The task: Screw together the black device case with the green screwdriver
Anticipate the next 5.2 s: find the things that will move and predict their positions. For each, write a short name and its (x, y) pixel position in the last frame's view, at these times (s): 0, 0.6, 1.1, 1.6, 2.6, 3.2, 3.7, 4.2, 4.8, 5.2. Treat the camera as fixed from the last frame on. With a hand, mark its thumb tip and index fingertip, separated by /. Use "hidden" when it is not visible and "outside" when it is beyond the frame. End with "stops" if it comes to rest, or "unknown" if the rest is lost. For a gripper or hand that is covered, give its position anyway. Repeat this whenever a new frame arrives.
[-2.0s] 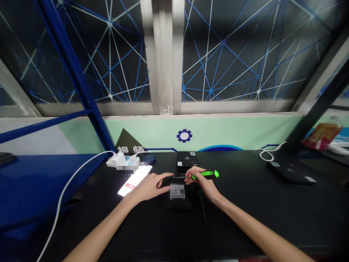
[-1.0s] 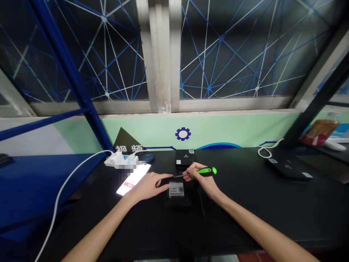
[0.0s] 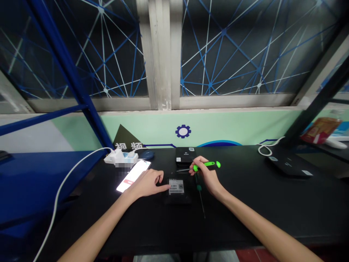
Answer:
bright green screwdriver: (200, 167) (202, 164) (216, 164) (208, 175) (203, 177) (200, 179) stops
dark green screwdriver: (200, 189) (200, 189) (200, 189) (200, 189) (200, 189) (200, 189) (198, 188) (198, 176) (204, 165) (193, 159)
left hand: (170, 186)/(159, 184) (169, 185)/(166, 181) (170, 183)/(168, 178) (171, 185)/(169, 177) (170, 181)/(170, 174) (170, 181)/(170, 174) (170, 180)/(170, 174) (181, 198)/(178, 177) (180, 198)/(175, 174) (178, 202)/(174, 174)
right hand: (195, 159)/(195, 167) (201, 154)/(200, 162) (217, 145)/(213, 153) (200, 160)/(205, 164) (199, 166)/(201, 160) (193, 168)/(203, 175) (192, 171)/(200, 177) (196, 157)/(199, 162) (208, 148)/(208, 152) (192, 140)/(191, 145)

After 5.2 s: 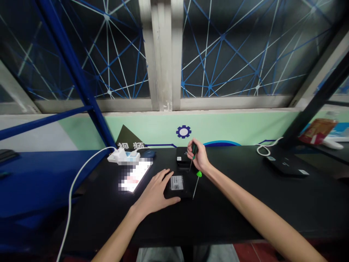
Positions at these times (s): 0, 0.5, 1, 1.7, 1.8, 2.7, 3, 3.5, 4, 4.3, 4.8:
dark green screwdriver: (193, 156) (185, 155) (186, 153) (182, 155) (183, 154) (185, 154) stops
left hand: (179, 199)/(175, 172) (178, 199)/(172, 171) (178, 200)/(173, 171) (177, 200)/(174, 172) (177, 201)/(175, 173) (177, 205)/(175, 177) stops
right hand: (192, 140)/(192, 144) (185, 138)/(186, 144) (185, 137)/(187, 143) (178, 138)/(180, 145) (179, 137)/(181, 145) (184, 136)/(186, 143) (184, 135)/(185, 143) (182, 136)/(184, 144) (183, 134)/(183, 143) (180, 136)/(182, 144) (181, 136)/(183, 145)

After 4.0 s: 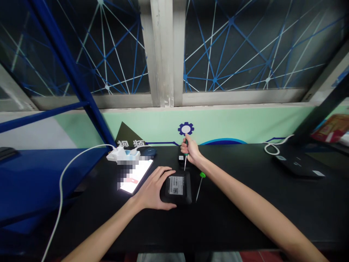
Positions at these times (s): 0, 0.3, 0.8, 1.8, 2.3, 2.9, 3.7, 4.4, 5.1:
dark green screwdriver: (186, 154) (185, 155) (187, 156) (202, 164) (206, 174) (195, 164) (198, 184) stops
left hand: (175, 206)/(177, 173) (175, 208)/(178, 174) (176, 208)/(178, 173) (177, 199)/(177, 174) (155, 168)/(147, 178) (158, 174)/(144, 182) (161, 171)/(146, 182) (162, 171)/(149, 181) (168, 178)/(164, 179)
right hand: (185, 131)/(186, 141) (183, 134)/(184, 142) (183, 134)/(185, 143) (194, 142)/(197, 153) (190, 150)/(195, 161) (193, 164)/(194, 168) (190, 167)/(190, 170) (194, 165)/(194, 167) (203, 163)/(206, 157)

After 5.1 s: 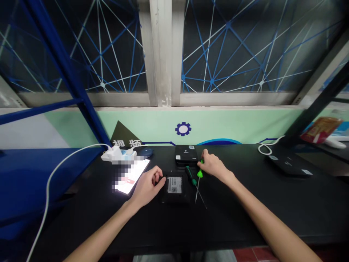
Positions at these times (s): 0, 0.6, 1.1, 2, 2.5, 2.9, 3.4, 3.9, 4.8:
bright green screwdriver: (200, 174) (205, 177) (206, 185) stops
black case cover with white label: (175, 186) (175, 186) (175, 186) (175, 184) (184, 161) (178, 155) (176, 156) stops
left hand: (165, 177)/(161, 179) (163, 178)/(165, 174) (157, 177)/(156, 182) (157, 178)/(154, 186) stops
right hand: (200, 162)/(202, 157) (199, 164)/(202, 160) (189, 169)/(191, 164) (182, 200)/(181, 178) (186, 173)/(191, 158) (179, 165)/(186, 155) (177, 166)/(181, 155) (177, 167)/(180, 154) (186, 183)/(185, 183)

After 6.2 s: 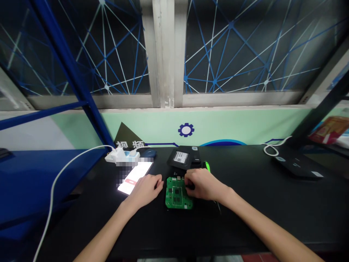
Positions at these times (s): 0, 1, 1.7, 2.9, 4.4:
green circuit board: (179, 193) (188, 185) (197, 170) (178, 194) (178, 196)
right hand: (190, 189)/(190, 187) (192, 183)/(192, 182) (198, 177)/(199, 175) (189, 190)/(188, 188) (178, 168)/(179, 147)

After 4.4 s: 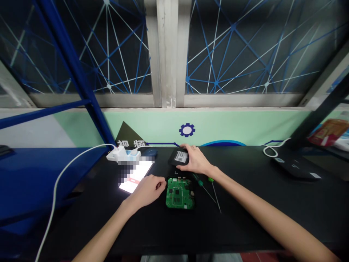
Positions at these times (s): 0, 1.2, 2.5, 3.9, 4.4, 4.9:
black case cover with white label: (181, 157) (184, 177) (179, 190) (179, 188) (175, 191) (175, 191)
left hand: (166, 182)/(158, 192) (163, 183)/(158, 191) (163, 183)/(157, 191) (162, 176)/(156, 185) (159, 170)/(155, 182) (159, 172)/(153, 182)
right hand: (179, 168)/(180, 147) (186, 193)/(186, 169) (181, 213)/(182, 186) (181, 203)/(175, 176) (172, 204)/(167, 172) (164, 206)/(161, 175)

